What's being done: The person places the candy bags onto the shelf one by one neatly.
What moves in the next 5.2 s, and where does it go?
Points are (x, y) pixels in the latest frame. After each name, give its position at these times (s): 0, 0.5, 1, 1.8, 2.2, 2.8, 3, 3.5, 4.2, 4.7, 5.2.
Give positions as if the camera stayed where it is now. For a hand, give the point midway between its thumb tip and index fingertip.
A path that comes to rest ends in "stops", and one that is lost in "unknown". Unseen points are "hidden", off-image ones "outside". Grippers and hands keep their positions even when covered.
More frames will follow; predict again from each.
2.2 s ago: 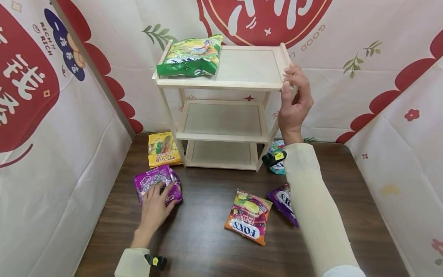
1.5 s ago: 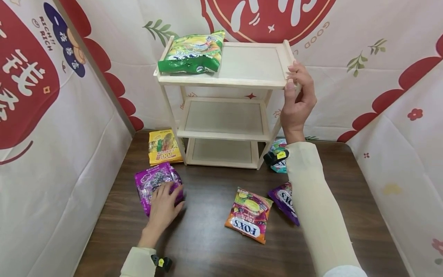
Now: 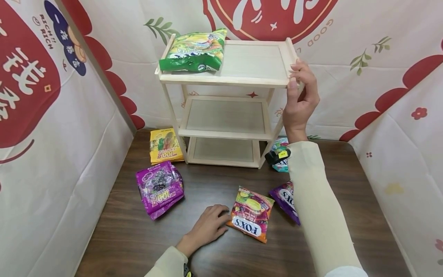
orange and pink Fox's Fruits candy bag: (251, 214) (251, 214) (247, 212) (230, 213) (224, 214) (225, 214) (226, 215) (226, 214) (224, 209) (221, 206) (220, 206)
left hand: (237, 223) (238, 223) (228, 214) (210, 212) (203, 214) (223, 204) (232, 210) (237, 216) (235, 209) (229, 205) (218, 201)

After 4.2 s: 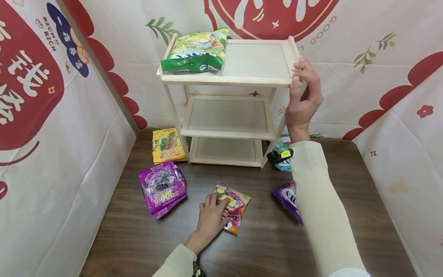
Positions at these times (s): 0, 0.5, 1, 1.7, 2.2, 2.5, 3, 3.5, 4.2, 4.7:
orange and pink Fox's Fruits candy bag: (227, 209) (224, 206) (223, 206) (224, 205) (226, 206) (226, 204) (225, 189) (222, 169) (225, 140) (231, 120)
left hand: (238, 208) (232, 204) (221, 200) (222, 201) (225, 200) (226, 198) (221, 184) (214, 168) (214, 140) (217, 120)

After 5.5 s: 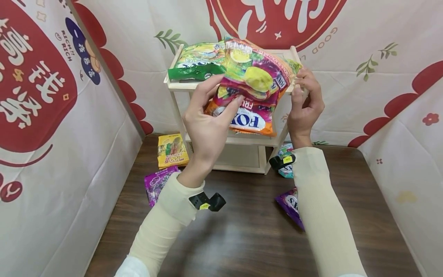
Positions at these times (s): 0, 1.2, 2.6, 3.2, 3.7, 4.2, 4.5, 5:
orange and pink Fox's Fruits candy bag: (251, 88) (269, 61) (267, 73) (260, 73) (261, 70) (262, 67) stops
left hand: (239, 86) (260, 53) (275, 62) (275, 90) (276, 87) (275, 85) stops

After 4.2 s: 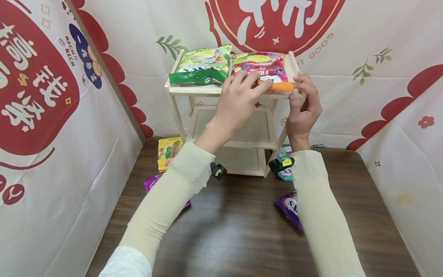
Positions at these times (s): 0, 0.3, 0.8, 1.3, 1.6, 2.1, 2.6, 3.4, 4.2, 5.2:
purple Lot 100 gummy bag: (154, 185) (154, 185) (154, 185) (154, 185) (154, 185) (154, 185) (154, 185) (154, 185) (168, 193) (172, 195)
left hand: (273, 88) (275, 88) (273, 86) (273, 85) (275, 87) (256, 103) (211, 141) (168, 186) (170, 191) (175, 193)

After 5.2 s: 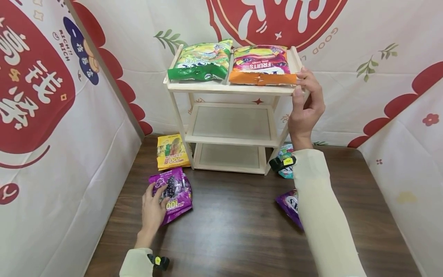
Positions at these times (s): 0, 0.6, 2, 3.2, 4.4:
purple Lot 100 gummy bag: (171, 195) (188, 200) (212, 206) stops
left hand: (174, 191) (193, 196) (205, 198) (206, 205) (207, 202)

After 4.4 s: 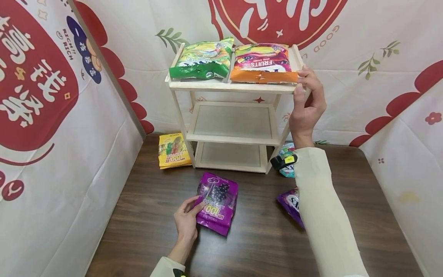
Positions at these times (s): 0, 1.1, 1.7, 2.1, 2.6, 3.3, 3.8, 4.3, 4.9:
purple Lot 100 gummy bag: (217, 202) (211, 185) (211, 175) (208, 159) (210, 147) (209, 139) (211, 139) (210, 138) (210, 135)
left hand: (208, 199) (199, 183) (195, 173) (192, 158) (196, 147) (194, 140) (221, 158) (217, 151) (219, 148)

